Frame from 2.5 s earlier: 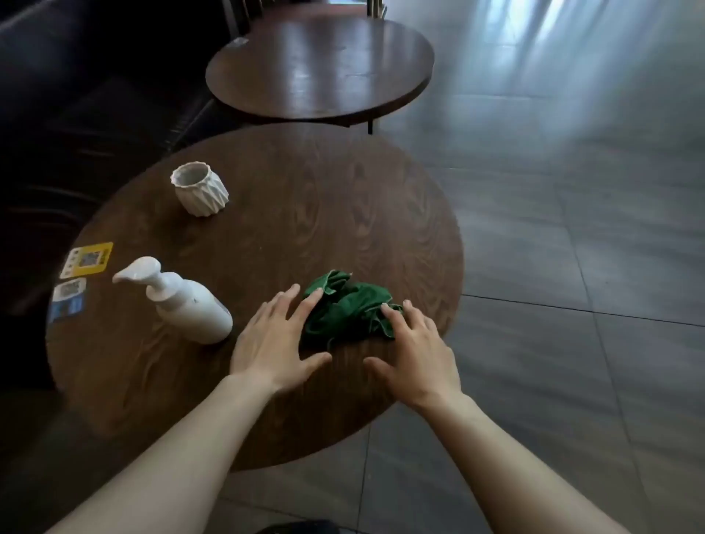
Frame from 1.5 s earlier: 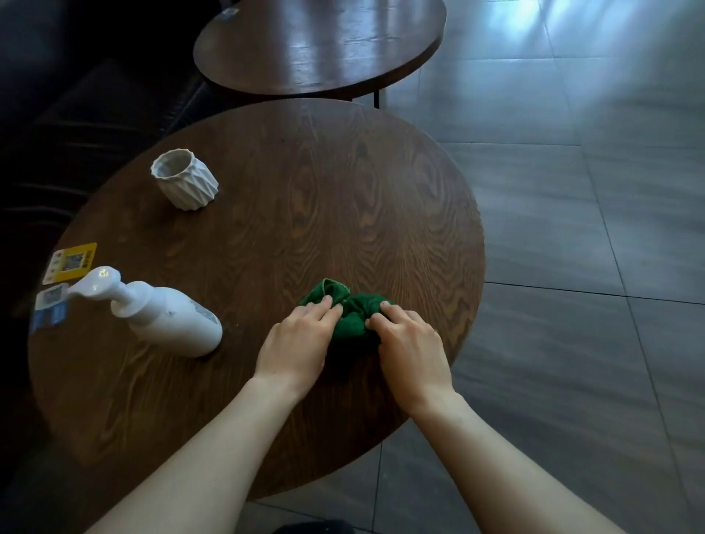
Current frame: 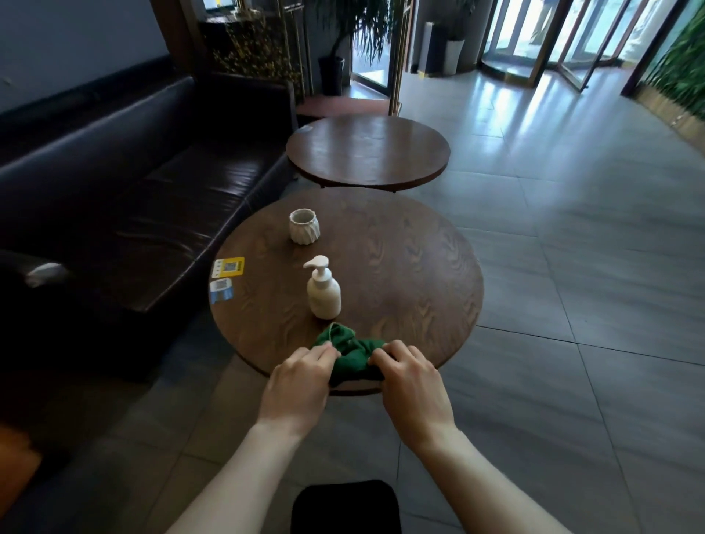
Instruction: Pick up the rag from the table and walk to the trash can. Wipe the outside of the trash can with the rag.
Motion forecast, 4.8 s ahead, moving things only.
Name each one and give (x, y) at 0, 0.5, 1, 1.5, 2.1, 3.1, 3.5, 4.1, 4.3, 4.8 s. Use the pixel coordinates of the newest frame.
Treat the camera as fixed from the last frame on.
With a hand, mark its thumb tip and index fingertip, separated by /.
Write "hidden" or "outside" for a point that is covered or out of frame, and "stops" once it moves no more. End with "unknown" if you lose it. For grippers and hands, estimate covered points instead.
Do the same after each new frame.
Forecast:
green rag: (350, 353) (245, 453) outside outside outside outside outside outside outside outside
black trash can: (346, 510) (346, 510) (346, 510) (346, 510) (346, 510) (346, 510) (346, 510) (346, 502) (346, 524) (346, 533)
left hand: (315, 380)/(333, 352) outside/(207, 477) outside outside outside outside outside outside outside outside
right hand: (393, 384)/(374, 369) (316, 502)/(288, 470) outside outside outside outside outside outside outside outside

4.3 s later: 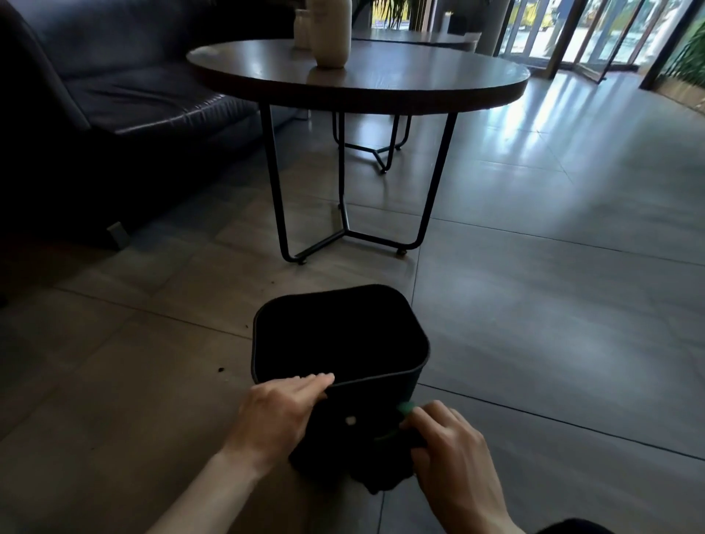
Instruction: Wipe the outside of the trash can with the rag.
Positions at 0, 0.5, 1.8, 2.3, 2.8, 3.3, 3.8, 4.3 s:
green rag: (386, 449) (389, 392) (339, 390) (347, 396) (353, 332) (368, 339) (341, 386) (359, 376)
left hand: (312, 410)/(331, 380) (317, 375)/(321, 314) (290, 365)/(314, 295) stops
right hand: (425, 470)/(412, 447) (424, 382)/(409, 362) (339, 405)/(338, 408) (316, 428)/(313, 425) (342, 347)/(332, 335) (383, 358)/(368, 316) (340, 410)/(325, 394) (333, 419)/(316, 379)

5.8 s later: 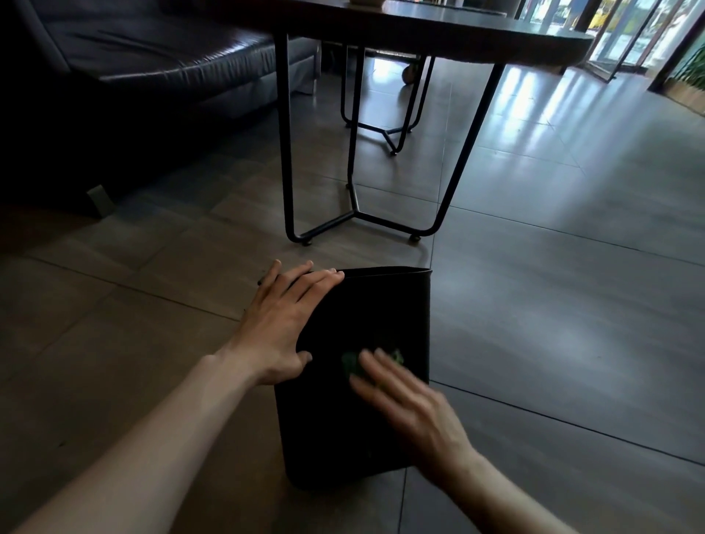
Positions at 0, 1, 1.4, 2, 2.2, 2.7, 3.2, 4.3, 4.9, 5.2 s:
green rag: (374, 377) (397, 366) (364, 452) (335, 458) (374, 364) (358, 415) (387, 432) (404, 437) (452, 309) (414, 323)
black trash can: (350, 374) (351, 375) (353, 383) (358, 391) (357, 387) (357, 387) (357, 387) (357, 393) (335, 402) (319, 402)
left hand: (310, 358)/(340, 271) (313, 363)/(337, 275) (313, 365)/(342, 278) (314, 363)/(349, 282) (313, 360)/(350, 281) (313, 361)/(349, 280) (314, 361)/(349, 280) (313, 365)/(352, 283) (276, 365)/(302, 292) (244, 373)/(270, 292)
right hand: (379, 400)/(356, 376) (386, 404)/(386, 351) (345, 481)/(319, 467) (330, 486)/(314, 457) (386, 386)/(360, 359) (371, 437)/(346, 420) (358, 464)/(339, 456) (405, 441)/(394, 437) (464, 303)/(447, 284) (417, 339)/(386, 295)

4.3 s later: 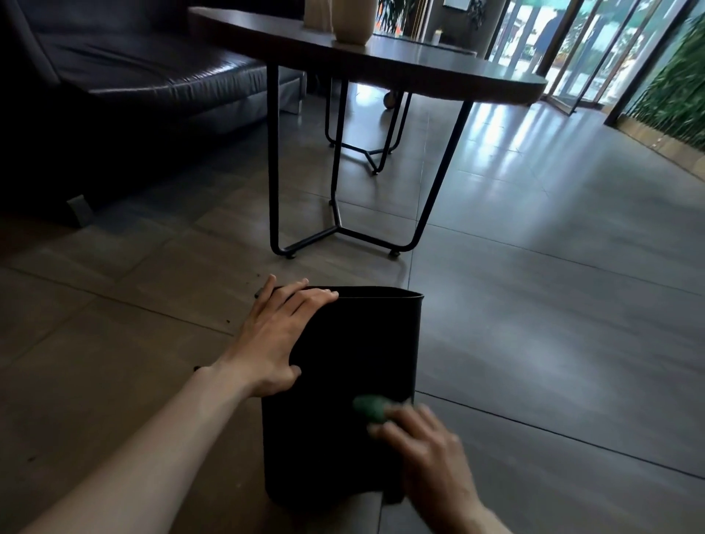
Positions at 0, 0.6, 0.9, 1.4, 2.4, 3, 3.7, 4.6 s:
green rag: (382, 435) (426, 316) (392, 327) (392, 352) (359, 377) (369, 347) (367, 377) (331, 459)
black trash can: (339, 394) (319, 402) (304, 401) (318, 396) (338, 399) (338, 401) (336, 401) (338, 407)
left hand: (298, 369)/(336, 292) (263, 369)/(290, 299) (232, 377)/(259, 299) (256, 343)/(282, 279) (313, 334)/(320, 270) (315, 336)/(322, 273) (312, 340)/(317, 273) (314, 347)/(324, 281)
right hand: (384, 439)/(374, 435) (437, 310)/(421, 293) (394, 341)/(367, 301) (375, 347)/(353, 317) (339, 420)/(320, 382) (349, 380)/(332, 352) (347, 434)/(327, 413) (342, 487)/(314, 473)

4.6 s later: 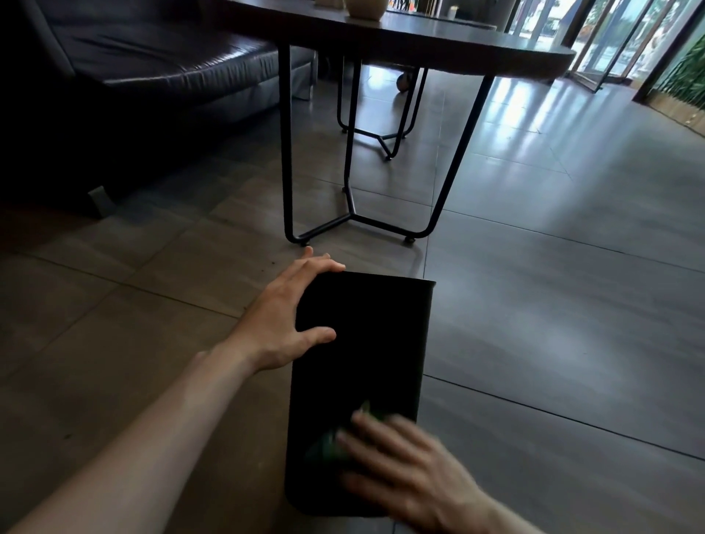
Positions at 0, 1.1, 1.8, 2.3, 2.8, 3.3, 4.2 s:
green rag: (350, 443) (372, 431) (373, 455) (494, 277) (405, 317) (408, 361) (444, 300)
black trash can: (357, 392) (356, 394) (357, 396) (329, 393) (311, 391) (309, 390) (360, 383)
left hand: (331, 332)/(341, 265) (330, 334)/(338, 267) (328, 335)/(339, 269) (293, 339)/(310, 275) (251, 340)/(263, 278) (257, 332)/(274, 268) (331, 334)/(340, 277)
right hand: (362, 470)/(334, 456) (356, 479)/(330, 471) (352, 500)/(331, 499) (500, 288)/(490, 246) (403, 318)/(381, 277) (377, 344)/(365, 321) (437, 304)/(447, 271)

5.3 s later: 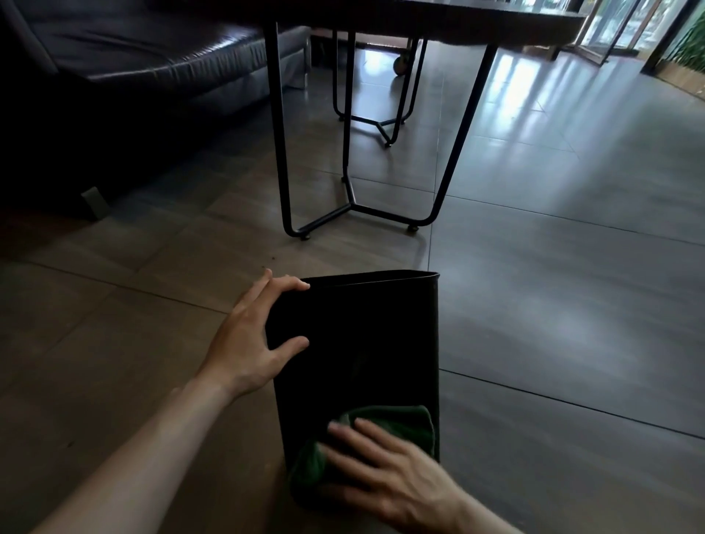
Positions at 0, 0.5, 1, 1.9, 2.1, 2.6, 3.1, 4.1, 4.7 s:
green rag: (361, 446) (362, 416) (391, 298) (374, 416) (379, 372) (386, 436) (391, 383) (374, 479) (431, 280)
black trash can: (357, 385) (357, 383) (358, 387) (357, 386) (356, 385) (358, 386) (356, 388) (356, 390) (336, 399)
left hand: (303, 341)/(303, 287) (303, 340)/(304, 287) (303, 342)/(304, 287) (303, 340)/(304, 287) (304, 341)/(304, 288) (302, 341)/(302, 288) (302, 341)/(302, 288) (305, 344)/(304, 289) (264, 352)/(270, 302)
right hand: (350, 479)/(322, 477) (337, 466)/(308, 449) (379, 332)/(362, 303) (348, 469)/(348, 476) (373, 404)/(367, 412) (365, 474)/(367, 487) (366, 413)/(359, 417) outside/(326, 525) (473, 286)/(417, 261)

